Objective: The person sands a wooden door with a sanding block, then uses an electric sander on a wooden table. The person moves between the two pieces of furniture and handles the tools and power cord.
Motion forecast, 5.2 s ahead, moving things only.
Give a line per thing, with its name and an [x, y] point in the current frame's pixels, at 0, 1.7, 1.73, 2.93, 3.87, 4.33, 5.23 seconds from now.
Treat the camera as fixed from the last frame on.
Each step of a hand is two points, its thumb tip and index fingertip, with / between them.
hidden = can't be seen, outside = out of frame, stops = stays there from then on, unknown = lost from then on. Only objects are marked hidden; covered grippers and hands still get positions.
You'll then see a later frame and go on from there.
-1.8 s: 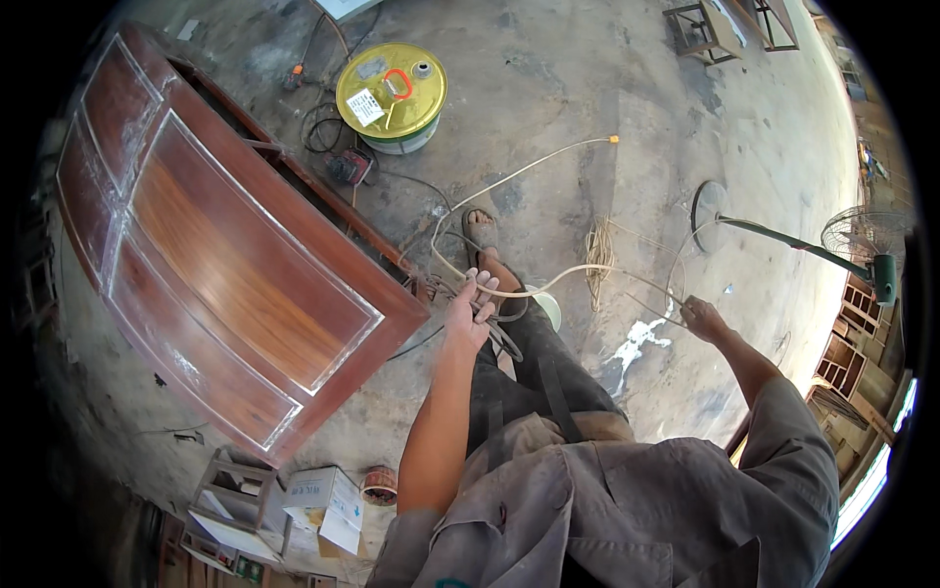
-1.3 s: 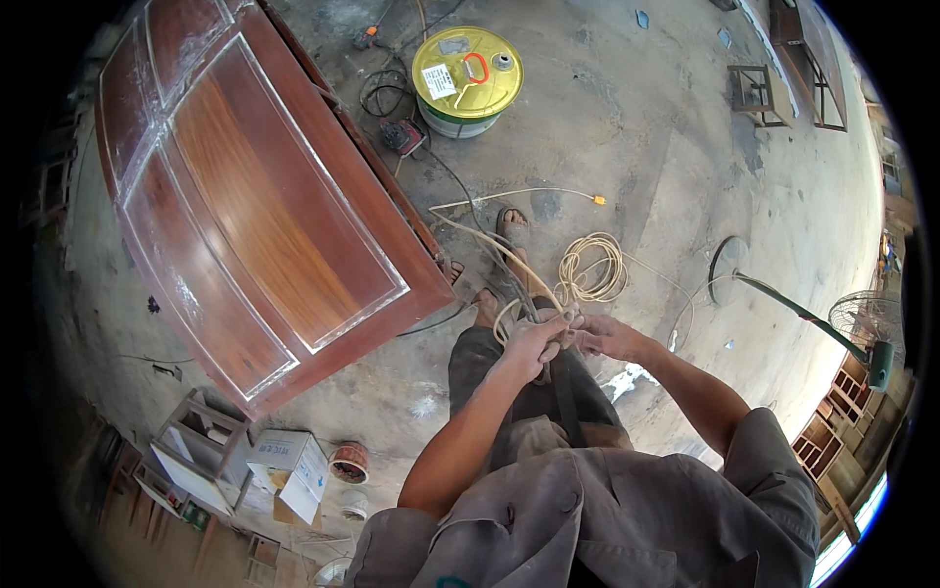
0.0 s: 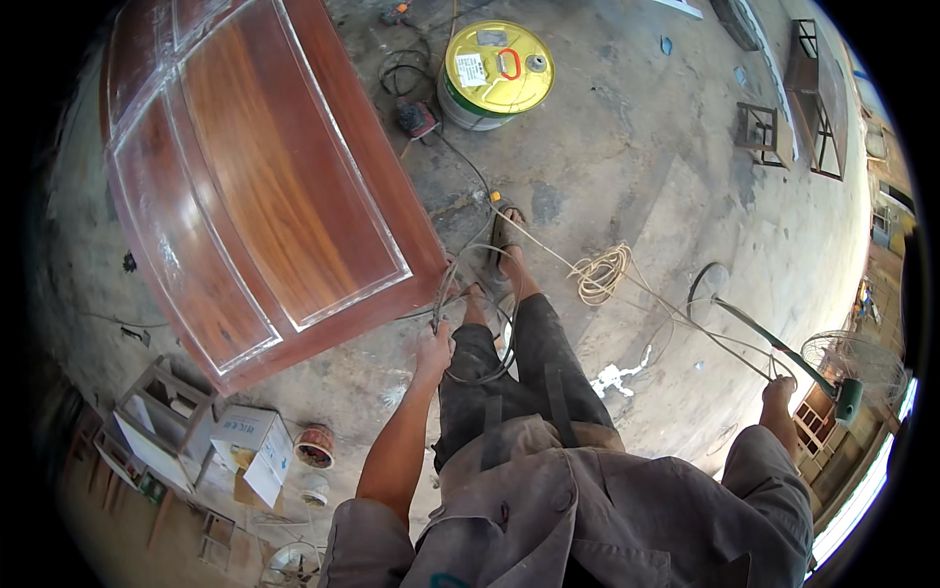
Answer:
beige cord with yellow plug: [601, 273] [574, 237] [571, 233] [575, 254] stops
red electric sander: [419, 119] [419, 119] [419, 119] [484, 194] [459, 456] [420, 495] [408, 532]
dark extension cord with orange socket: [473, 316] [472, 302] [473, 299] [476, 369] [369, 459] [376, 499] [362, 546]
left hand: [445, 318]/[450, 331] [474, 394]/[467, 395] [476, 392]/[469, 394] [501, 476]/[498, 482] [395, 494]/[412, 494] [401, 508]/[413, 502] [388, 559]/[410, 557]
right hand: [785, 377]/[779, 372] [570, 178]/[577, 171] [570, 182]/[579, 174] [490, 183]/[495, 189] [477, 468]/[488, 451] [424, 512]/[419, 504] [462, 350]/[445, 346]

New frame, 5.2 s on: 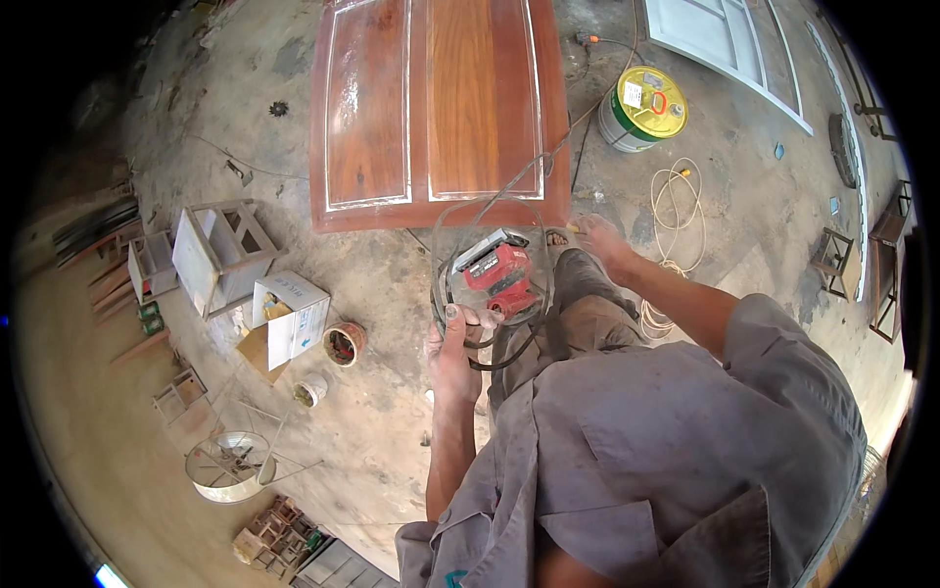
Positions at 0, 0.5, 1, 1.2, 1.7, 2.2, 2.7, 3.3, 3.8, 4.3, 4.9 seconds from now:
red electric sander: [498, 273] [513, 316] [446, 375] [442, 395] [468, 416] [457, 418] [420, 417] [438, 445] [455, 433] [464, 425] [460, 404]
dark extension cord with orange socket: [444, 279] [471, 277] [447, 317] [442, 337] [447, 373] [425, 383] [416, 384] [445, 357] [475, 356] [514, 373] [512, 346]
left hand: [452, 309]/[470, 321] [460, 338]/[478, 357] [395, 405]/[413, 418] [400, 422]/[416, 431] [424, 451]/[437, 453] [416, 445]/[428, 452] [411, 429]/[422, 439] [443, 461]/[446, 458] [447, 449]/[448, 448] [471, 449]/[470, 450] [445, 431]/[451, 438]
right hand: [577, 222]/[563, 224] [548, 172]/[539, 168] [679, 123]/[666, 129] [670, 96]/[654, 106] [683, 115]/[681, 123] [673, 312]/[670, 319] [607, 352]/[609, 354] [505, 319]/[512, 324] [502, 320]/[509, 316] [565, 306]/[573, 308] [595, 327]/[598, 322]

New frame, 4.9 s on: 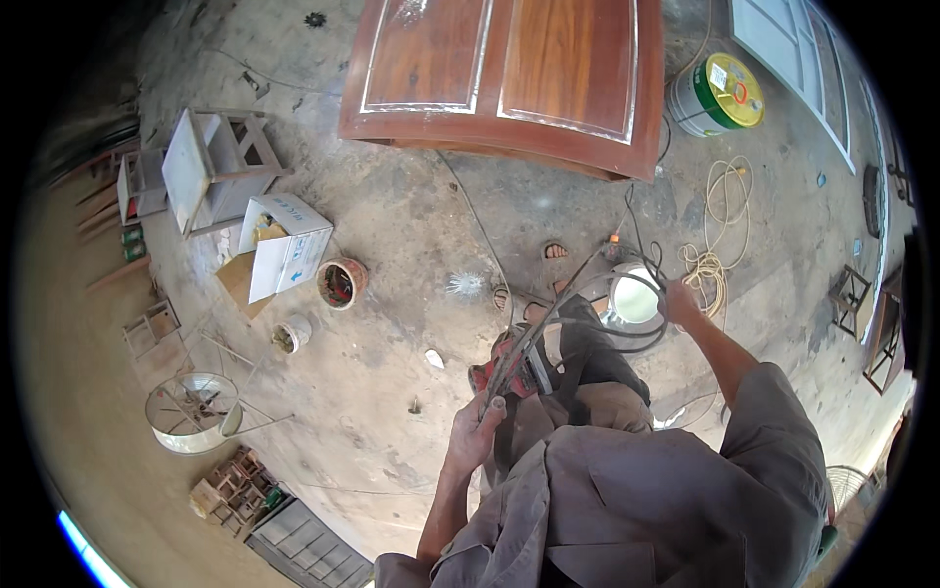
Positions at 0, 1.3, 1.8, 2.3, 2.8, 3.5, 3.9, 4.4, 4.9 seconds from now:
red electric sander: [507, 367] [124, 307] [95, 175] [117, 117] [114, 81] [168, 31] [193, 12] [183, 22] [180, 18]
dark extension cord with orange socket: [580, 301] [160, 245] [130, 127] [143, 82] [131, 55] [198, 16] [206, 23] [192, 15] outside
left hand: [498, 402]/[501, 412] [110, 323]/[124, 317] [84, 179]/[94, 182] [109, 116]/[117, 122] [103, 84]/[108, 91] [159, 28]/[155, 38] [186, 17]/[181, 25] [182, 18]/[177, 26] [176, 18]/[174, 25]
right hand: [660, 299]/[662, 294] [247, 285]/[268, 284] [185, 179]/[198, 184] [165, 126]/[176, 130] [135, 91]/[141, 93] [177, 40]/[180, 47] [187, 54]/[190, 61] [177, 37]/[176, 42] [184, 3]/[183, 6]

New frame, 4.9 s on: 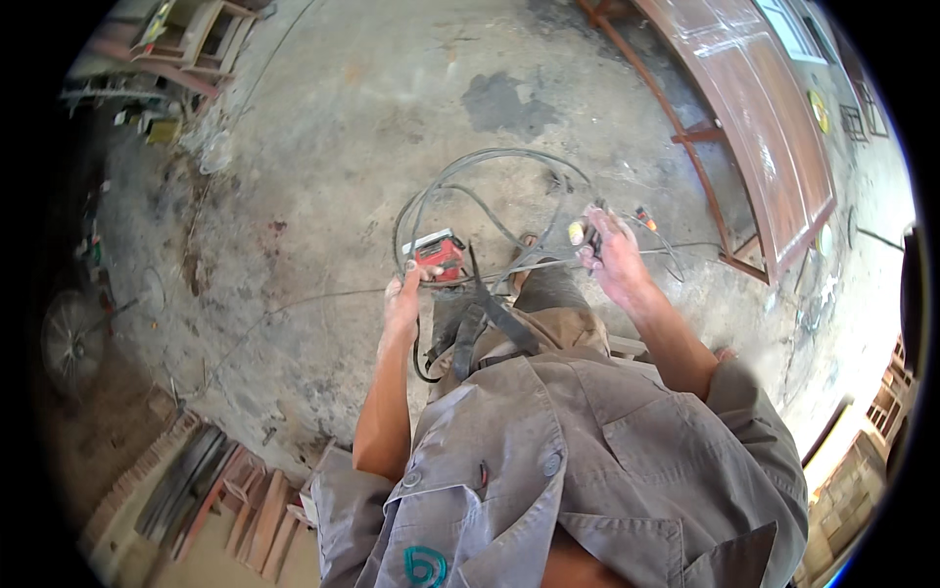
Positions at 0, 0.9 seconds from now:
red electric sander: [436, 257] [470, 234]
dark extension cord with orange socket: [492, 184] [566, 219]
left hand: [415, 261]/[426, 278] [429, 231]/[433, 247]
right hand: [595, 211]/[589, 217] [634, 280]/[625, 283]

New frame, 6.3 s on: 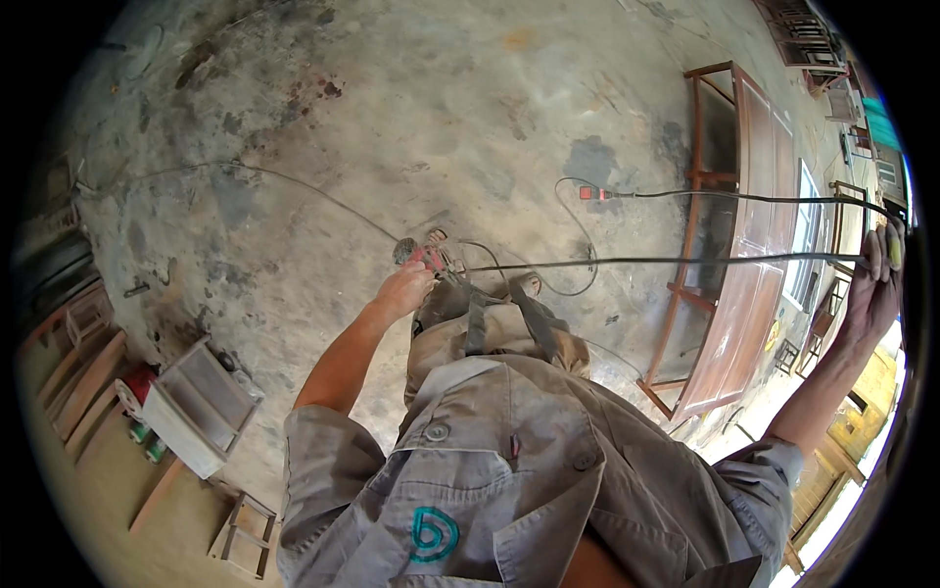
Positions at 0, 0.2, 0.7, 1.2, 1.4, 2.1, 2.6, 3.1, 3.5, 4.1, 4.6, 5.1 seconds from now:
red electric sander: [426, 257] [363, 262] [187, 182] [125, 130] [114, 125] [130, 50] [135, 18] [150, 9] [149, 25] [136, 70] [123, 93] [114, 101]
dark extension cord with orange socket: [551, 272] [476, 254] [330, 140] [221, 75] [208, 72] [284, 112] [253, 57] [238, 56] [238, 71] [221, 73] [159, 20] [184, 36]
left hand: [437, 288]/[434, 286] [359, 248]/[361, 249] [148, 173]/[159, 184] [86, 139]/[94, 142] [81, 133]/[88, 138] unknown
right hand: [900, 248]/[897, 230] [802, 140]/[793, 130] outside [348, 5]/[339, 5] [328, 10]/[320, 11] [243, 104]/[253, 119] [242, 71]/[250, 73] [225, 69]/[230, 71] [195, 100]/[200, 105] [158, 103]/[160, 113] [155, 17]/[167, 21] [144, 66]/[154, 69]

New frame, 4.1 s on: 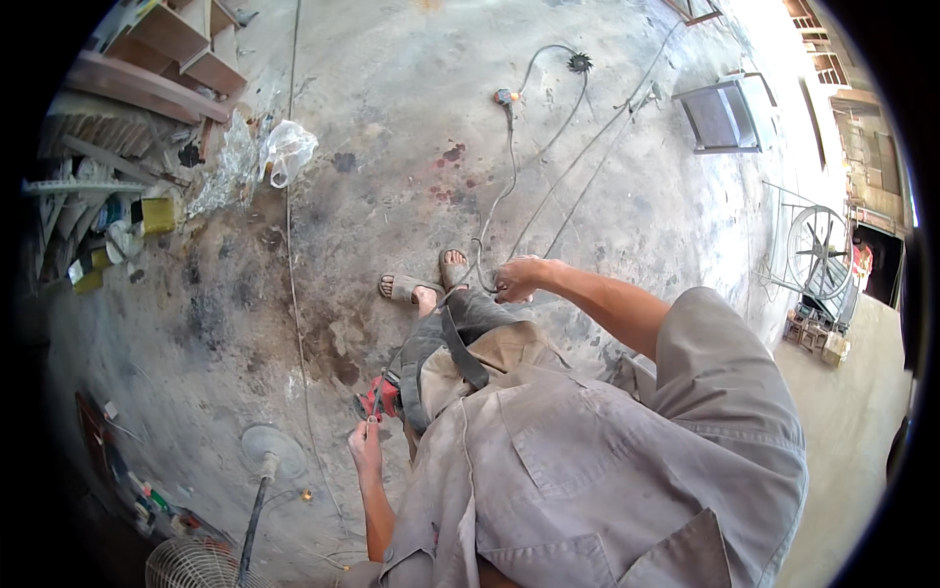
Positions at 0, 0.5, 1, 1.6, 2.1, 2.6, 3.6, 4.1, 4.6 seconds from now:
red electric sander: [380, 397] [392, 430] [376, 461] [363, 476] [318, 461] [209, 445] [149, 399] [140, 398] [139, 396]
dark extension cord with orange socket: [514, 184] [508, 187] [454, 222] [384, 250] [296, 319] [299, 279] [201, 301] [182, 318] [179, 319]
left hand: [371, 421]/[378, 432] [389, 451]/[391, 451] [376, 479]/[381, 480] [350, 499]/[354, 498] [301, 488]/[306, 486] [192, 474]/[198, 473] [143, 428]/[146, 435] [141, 428]/[140, 430] [173, 424]/[174, 417]
right hand: [504, 300]/[513, 299] [550, 156]/[544, 151] [450, 322]/[452, 308] [364, 50]/[369, 51] [269, 263]/[289, 259] [301, 291]/[317, 284] [208, 320]/[217, 312] [194, 341]/[199, 331] [195, 353]/[200, 346]

